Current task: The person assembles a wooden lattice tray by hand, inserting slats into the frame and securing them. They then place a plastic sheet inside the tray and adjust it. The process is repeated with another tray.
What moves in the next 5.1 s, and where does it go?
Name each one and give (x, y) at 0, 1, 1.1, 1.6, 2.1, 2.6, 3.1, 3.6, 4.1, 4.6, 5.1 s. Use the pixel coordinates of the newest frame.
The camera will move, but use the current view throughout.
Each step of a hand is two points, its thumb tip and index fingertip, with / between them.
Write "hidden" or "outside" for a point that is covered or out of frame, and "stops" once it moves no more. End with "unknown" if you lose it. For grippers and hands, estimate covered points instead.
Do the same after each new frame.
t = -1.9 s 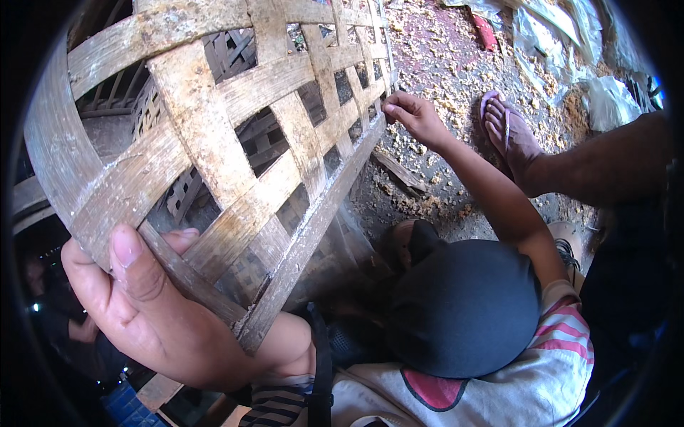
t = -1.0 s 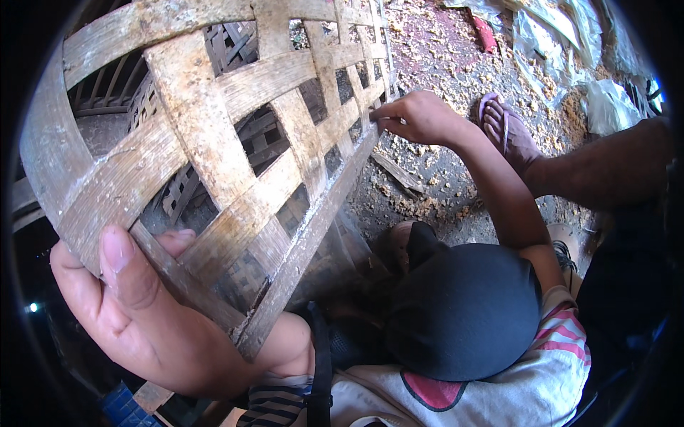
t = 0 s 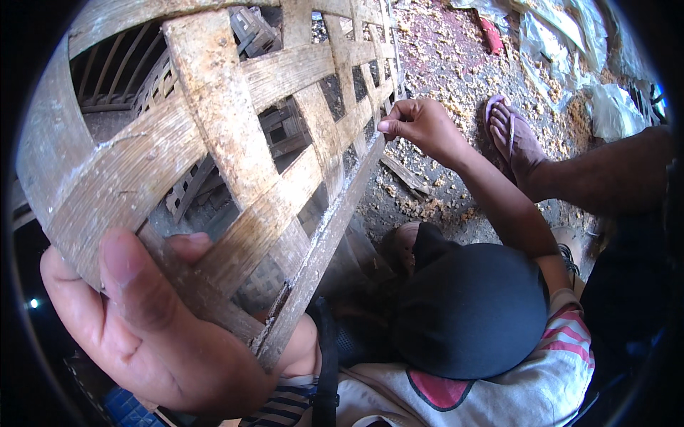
woven bamboo lattice tray: (299, 91) (288, 91) (287, 88) (293, 90) (285, 88) (299, 85) (295, 91) (296, 91) (293, 88) (291, 92) (293, 75)
left hand: (102, 219)/(111, 191) (91, 211)/(108, 194) (83, 201)/(109, 186) (98, 208)/(100, 194) (94, 212)/(118, 194) (99, 217)/(116, 191) (100, 227)/(115, 198) (102, 211)/(112, 195) (92, 204)/(115, 184) (99, 200)/(114, 178) (82, 162)/(115, 156)
right hand: (380, 128)/(389, 134) (373, 128)/(366, 140) (379, 117)/(371, 126) (368, 152)/(373, 156) (380, 116)/(378, 127) (382, 136)/(380, 139) (373, 142)/(373, 149) (373, 159)/(366, 162) (356, 176)/(345, 174) (358, 181)/(352, 172) (359, 143)/(355, 168)

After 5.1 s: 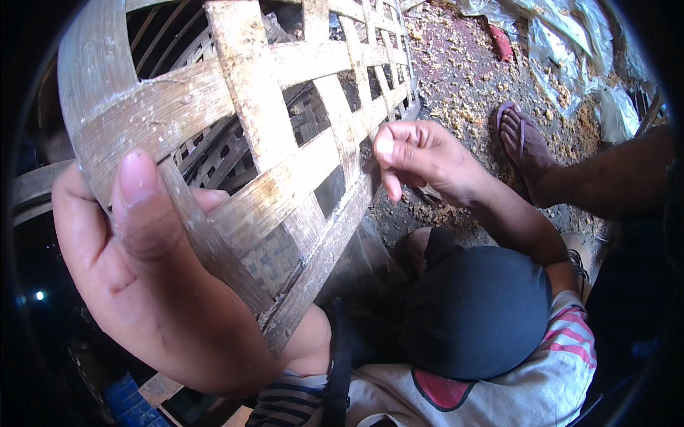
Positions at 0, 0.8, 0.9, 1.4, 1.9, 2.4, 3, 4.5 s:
woven bamboo lattice tray: (323, 81) (336, 83) (336, 83) (326, 80) (332, 69) (321, 68) (301, 74) (308, 54)
left hand: (125, 142)/(147, 146) (133, 153)/(148, 145) (129, 164)/(143, 156) (115, 133)/(144, 142) (130, 106)/(151, 118) (111, 121)/(158, 111) (104, 126)/(163, 114) (127, 78)/(168, 90)
right hand: (377, 146)/(373, 171) (367, 177)/(367, 182) (371, 165)/(369, 169) (383, 164)/(383, 154) (374, 183)/(373, 178) (344, 200)/(333, 189) (375, 178)/(363, 162) (395, 162)/(397, 147)

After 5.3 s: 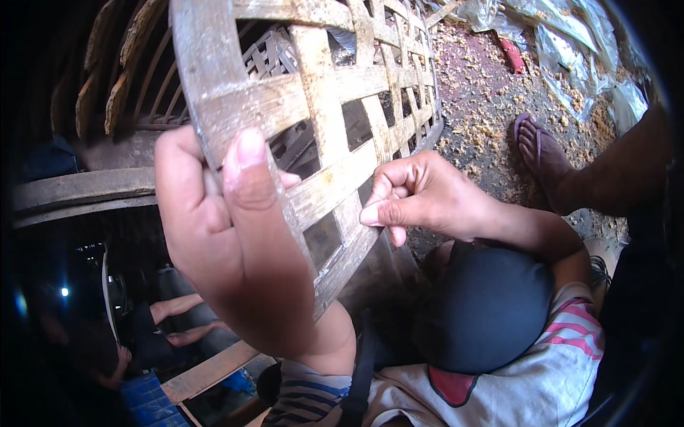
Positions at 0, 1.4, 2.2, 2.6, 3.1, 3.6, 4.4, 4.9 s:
woven bamboo lattice tray: (363, 94) (341, 101) (336, 101) (335, 105) (338, 101) (343, 85) (344, 109) (354, 102)
left hand: (227, 131)/(241, 131) (209, 161)/(200, 162) (209, 145)/(205, 147) (211, 159)/(214, 150) (201, 140)/(205, 138) (217, 229)/(210, 214) (242, 274)/(214, 260) (243, 274)/(220, 261)
right hand: (364, 222)/(370, 222) (403, 175)/(401, 174) (405, 173)/(399, 168) (389, 179)/(387, 187) (377, 187)/(387, 178) (386, 193)/(390, 190) (422, 27)/(423, 15) (427, 28)/(427, 8)

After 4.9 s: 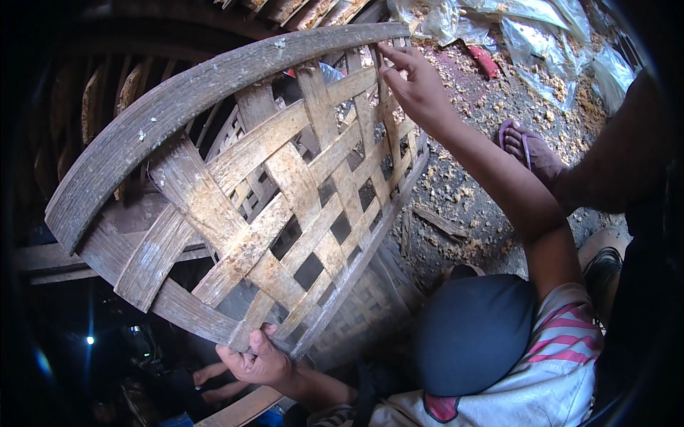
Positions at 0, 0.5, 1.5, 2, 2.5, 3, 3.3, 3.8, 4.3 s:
woven bamboo lattice tray: (323, 165) (321, 166) (326, 164) (326, 163) (327, 164) (330, 161) (333, 164) (327, 162) (306, 168)
left hand: (248, 331)/(228, 321) (247, 328)/(229, 317) (248, 329)/(230, 318) (249, 329)/(233, 322) (256, 331)/(235, 322) (258, 327)/(234, 320) (263, 332)/(241, 326) (265, 329)/(247, 324) (254, 320)/(253, 327)
right hand: (382, 69)/(380, 45) (378, 70)/(369, 49) (390, 66)/(388, 47) (354, 58)/(371, 49) (378, 43)/(375, 47) (384, 46)/(382, 41) (383, 56)/(387, 43) (364, 76)/(357, 48) (333, 89)/(304, 55)

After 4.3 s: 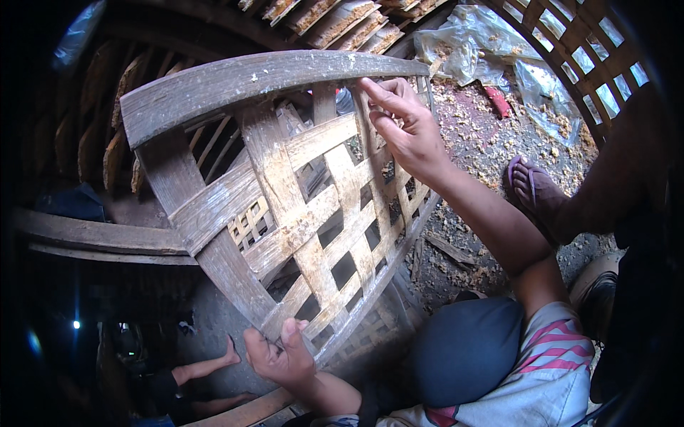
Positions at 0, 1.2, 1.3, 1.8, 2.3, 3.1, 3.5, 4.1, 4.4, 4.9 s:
woven bamboo lattice tray: (347, 181) (332, 170) (342, 162) (348, 133) (328, 140) (323, 137) (342, 136) (346, 132) (339, 133) (349, 127)
left hand: (280, 317)/(276, 325) (281, 291)/(270, 284) (283, 285)/(272, 278) (290, 252)/(273, 253) (269, 231)/(259, 229) (260, 220)/(253, 219) (278, 226)/(269, 222) (287, 225)/(272, 228) (271, 205)/(260, 200) (281, 211)/(270, 206)
right hand: (376, 117)/(356, 83) (357, 72)/(359, 67) (361, 62)/(360, 59) (371, 41)/(374, 36) (381, 72)/(380, 68) (342, 63)/(370, 59) (350, 46)/(363, 45) (365, 26)/(364, 31) (406, 67)/(410, 72) (387, 47)/(386, 8)

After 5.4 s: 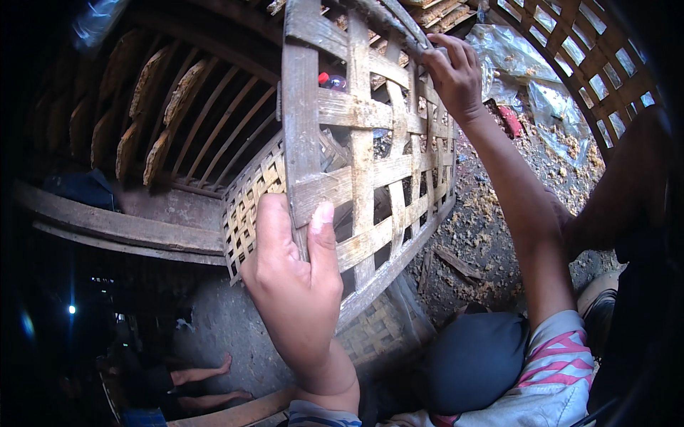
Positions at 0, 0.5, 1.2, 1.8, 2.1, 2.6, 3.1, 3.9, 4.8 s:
woven bamboo lattice tray: (391, 137) (396, 135) (403, 133) (388, 134) (386, 134) (380, 137) (384, 139) (393, 135) (406, 130)
left hand: (323, 207)/(307, 204) (333, 209)/(318, 200) (338, 223)/(322, 217) (322, 208)/(307, 211) (318, 215)/(307, 206) (311, 214)/(302, 206) (316, 216)/(301, 217) (322, 225)/(310, 216) (335, 222)/(318, 223)
right hand: (428, 58)/(426, 48) (430, 75)/(424, 62) (424, 70)/(419, 50) (421, 67)/(418, 54) (415, 67)/(412, 57) (407, 79)/(394, 67) (417, 66)/(408, 49) (406, 59)/(412, 55) (424, 28)/(427, 21)

